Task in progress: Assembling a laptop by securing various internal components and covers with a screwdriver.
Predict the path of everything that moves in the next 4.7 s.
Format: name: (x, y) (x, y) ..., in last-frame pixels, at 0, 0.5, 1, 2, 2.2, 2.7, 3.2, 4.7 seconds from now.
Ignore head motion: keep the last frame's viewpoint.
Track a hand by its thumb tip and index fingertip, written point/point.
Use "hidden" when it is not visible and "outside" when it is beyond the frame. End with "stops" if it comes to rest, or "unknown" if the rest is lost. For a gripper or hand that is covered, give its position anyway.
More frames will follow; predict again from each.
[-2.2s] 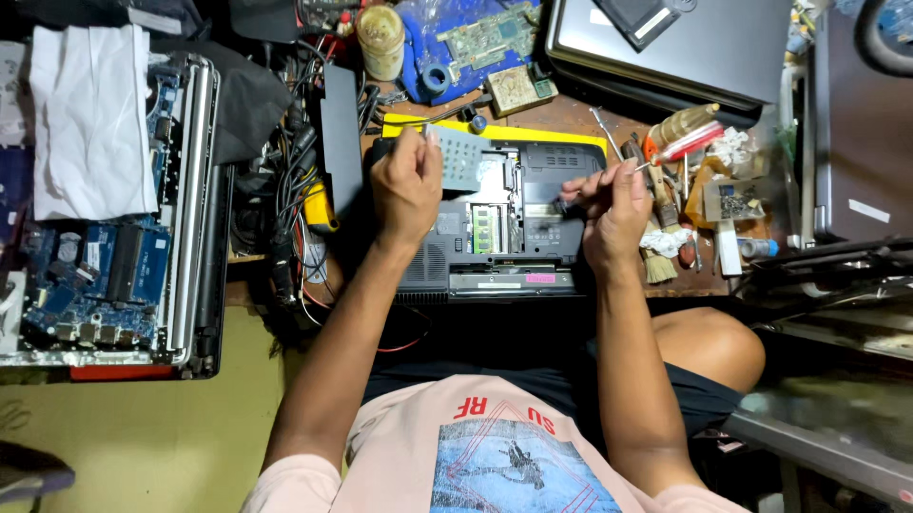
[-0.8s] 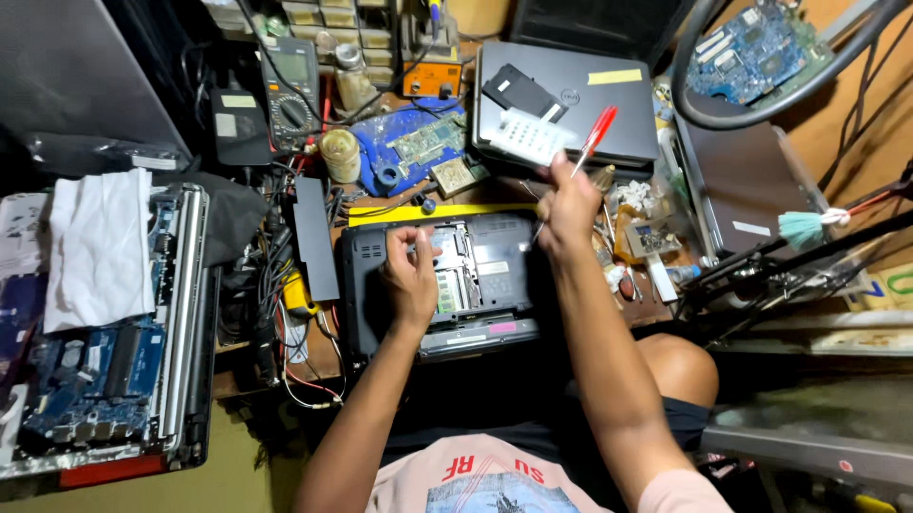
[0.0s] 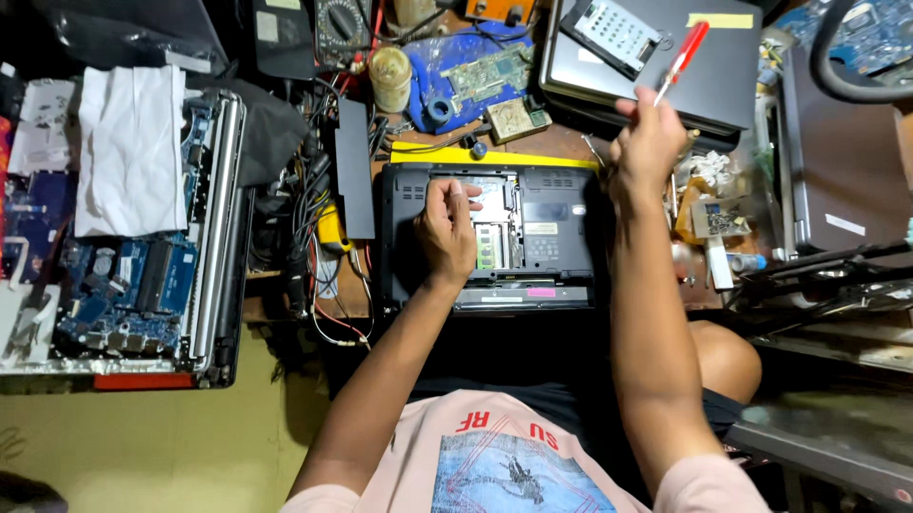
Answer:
red-handled screwdriver: (662, 90) (618, 177) (647, 162) (598, 146) (588, 151) (586, 141) (531, 98) (596, 135)
left hand: (455, 186)/(466, 192) (414, 180)/(424, 186) (486, 175)/(505, 168) (515, 176)/(531, 168) (525, 183)/(535, 174) (529, 183)/(534, 175) (534, 176)/(533, 162) (530, 176)/(537, 171)
right hand: (645, 90)/(634, 93) (618, 186)/(600, 175) (617, 168)/(601, 166) (574, 150)/(567, 159) (567, 153)/(563, 163) (561, 147)/(560, 161) (520, 135)/(529, 136) (564, 152)/(573, 159)

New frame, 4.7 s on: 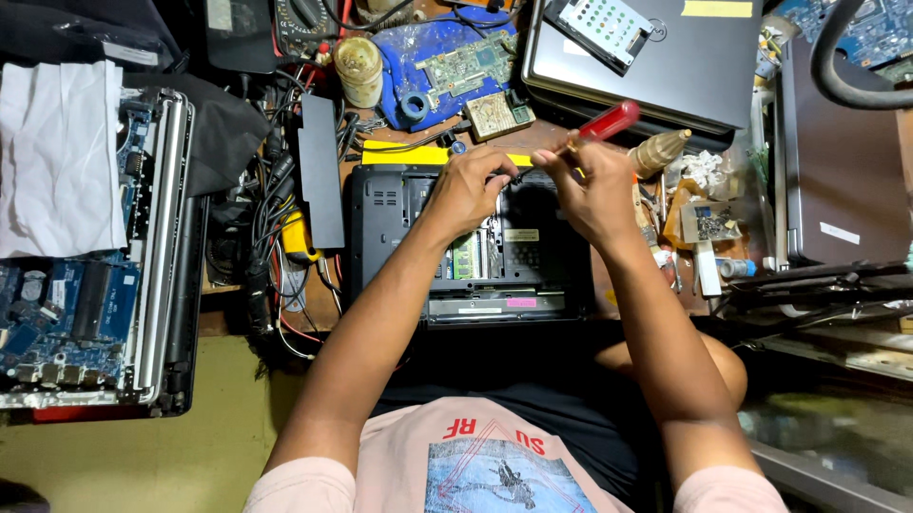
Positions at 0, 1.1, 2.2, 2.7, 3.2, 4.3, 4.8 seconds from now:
red-handled screwdriver: (576, 140) (527, 112) (555, 115) (543, 124) (540, 128) stops
left hand: (507, 180)/(515, 175) (521, 186)/(502, 189) (528, 188)/(514, 169) (518, 189)/(504, 177) (516, 188)/(506, 179) (518, 192)/(505, 182) (516, 193)/(509, 168)
right hand: (541, 158)/(551, 165) (543, 66)/(542, 96) (595, 51)/(568, 70) (579, 76)/(571, 89) (610, 79)/(556, 91) (579, 90)/(551, 91) (589, 89)/(536, 114)

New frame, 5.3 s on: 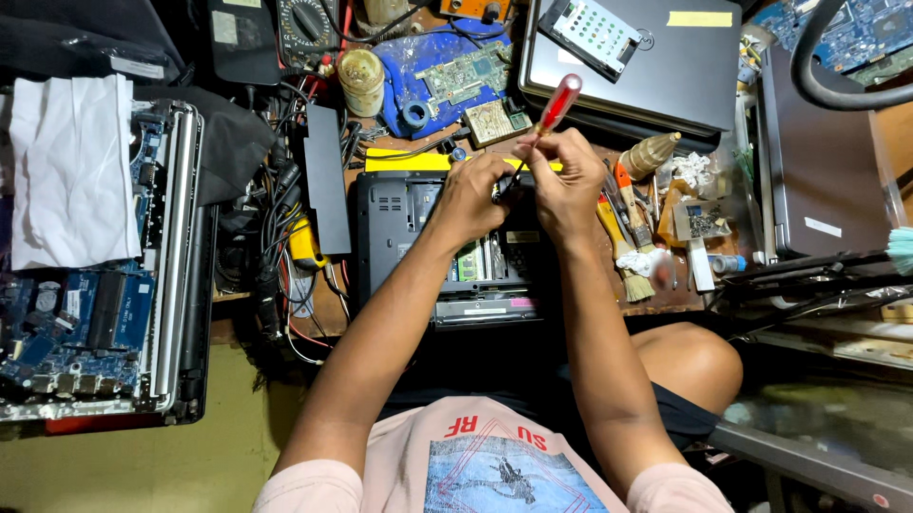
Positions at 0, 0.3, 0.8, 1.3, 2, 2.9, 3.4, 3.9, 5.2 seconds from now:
red-handled screwdriver: (541, 131) (549, 124) (560, 137) (656, 174) (629, 179) (691, 92) (674, 72) (665, 132) (619, 118)
small black plastic cover: (524, 185) (524, 185) (524, 185) (543, 190) (546, 174) (655, 75) (645, 74) stops
left hand: (515, 201)/(518, 175) (512, 207)/(515, 179) (514, 201)/(515, 175) (511, 199)/(511, 186) (506, 170)/(517, 171) (512, 178)/(515, 163) (493, 175)/(507, 172) (524, 203)/(532, 193) (524, 205)/(535, 194)
right hand: (514, 143)/(520, 136) (519, 146)/(524, 136) (540, 149)/(529, 138) (629, 184)/(623, 169) (622, 188)/(608, 177) (662, 90)/(670, 86) (662, 89)/(658, 75) (645, 139)/(645, 130) (602, 106)/(677, 75)

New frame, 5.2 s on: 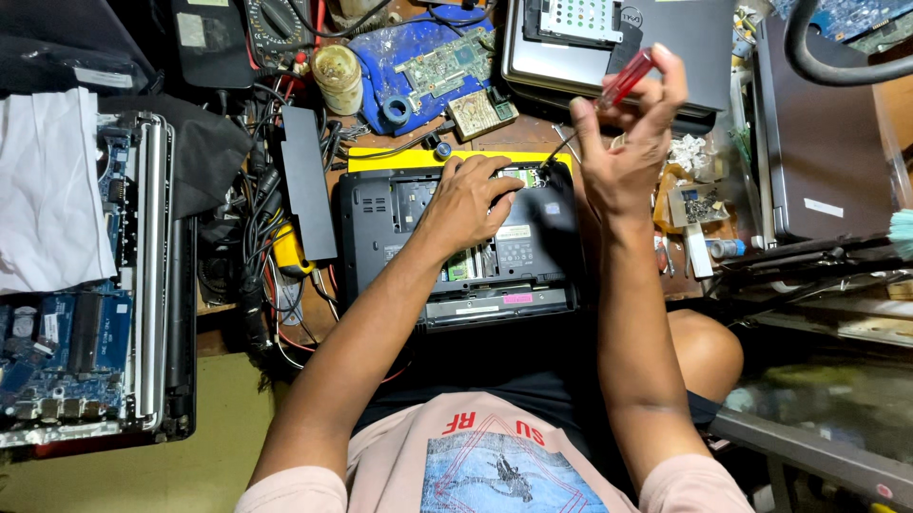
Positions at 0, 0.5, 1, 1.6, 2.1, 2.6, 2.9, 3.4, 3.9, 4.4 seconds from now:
red-handled screwdriver: (599, 105) (574, 111) (586, 112) (591, 118) (596, 115) (595, 112) (593, 113) (638, 132) (639, 157) (615, 155)
left hand: (510, 198)/(521, 186) (508, 198)/(519, 188) (510, 195)/(517, 185) (510, 197)/(517, 185) (510, 197)/(517, 186) (511, 197)/(518, 186) (511, 198)/(518, 186) (510, 196)/(519, 182) (521, 196)/(521, 180) (520, 180)/(524, 173)
right hand: (581, 93)/(658, 57) (611, 55)/(581, 91) (629, 93)/(592, 99) (558, 128)/(559, 124) (570, 128)/(558, 119) (555, 133)/(564, 123) (549, 136)/(561, 121) (600, 143)/(591, 131) (612, 162)/(610, 152) (576, 159)/(577, 152)

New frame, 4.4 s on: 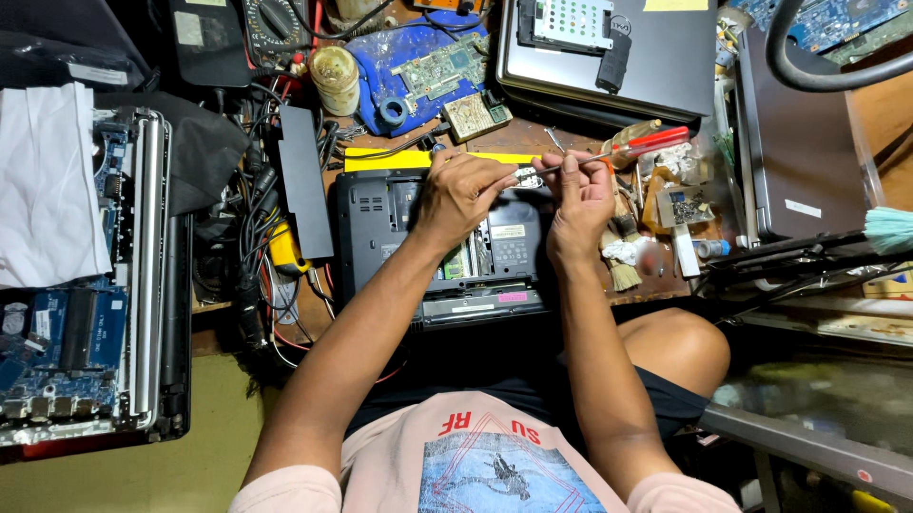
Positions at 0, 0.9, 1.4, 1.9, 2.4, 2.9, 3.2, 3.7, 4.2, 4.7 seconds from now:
red-handled screwdriver: (608, 154) (566, 133) (555, 136) (549, 136) (551, 137) (538, 139) (544, 137) (535, 139) (558, 137) (580, 135)
small green wireless card: (525, 177) (517, 166) (510, 160) (512, 166) (507, 165) (502, 162) (504, 163) (502, 164) (479, 141) (478, 138)
left hand: (515, 178)/(519, 171) (503, 179)/(506, 158) (501, 166)/(498, 162) (501, 172)/(492, 171) (496, 169)/(491, 171) (491, 166)/(487, 166) (494, 167)/(492, 169) (491, 164)/(492, 172) (474, 145)/(471, 145) (457, 120)/(469, 112)
right hand: (570, 158)/(570, 151) (531, 165)/(537, 166) (520, 167)/(517, 157) (510, 171)/(520, 165) (508, 172)/(518, 166) (501, 175)/(506, 173) (512, 168)/(517, 163) (509, 172)/(512, 172) (527, 163)/(523, 157) (557, 157)/(542, 150)

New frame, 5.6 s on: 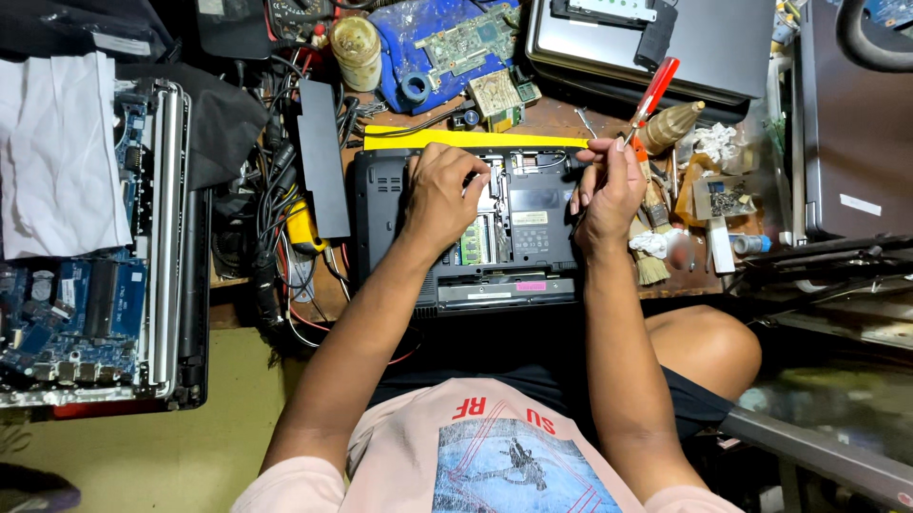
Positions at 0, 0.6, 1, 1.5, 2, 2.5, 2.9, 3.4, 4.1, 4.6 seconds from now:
red-handled screwdriver: (636, 125) (634, 130) (724, 156) (697, 151) (656, 129) (674, 116) (660, 123) (668, 119) (669, 100) (681, 101)
left hand: (487, 179)/(485, 175) (492, 237)/(489, 196) (492, 235)/(493, 200) (495, 233)/(498, 206) (505, 236)/(495, 204) (507, 238)/(492, 204) (508, 237)/(492, 206) (506, 239)/(492, 208) (614, 150)/(611, 156) (629, 149)/(635, 157)
right hand: (622, 141)/(594, 144) (626, 140)/(595, 142) (719, 166)/(687, 146) (671, 147)/(645, 151) (626, 133)/(618, 124) (692, 80)/(690, 59) (714, 70)/(686, 105) (751, 58)/(688, 79) (716, 50)/(676, 78) (743, 51)/(705, 69)

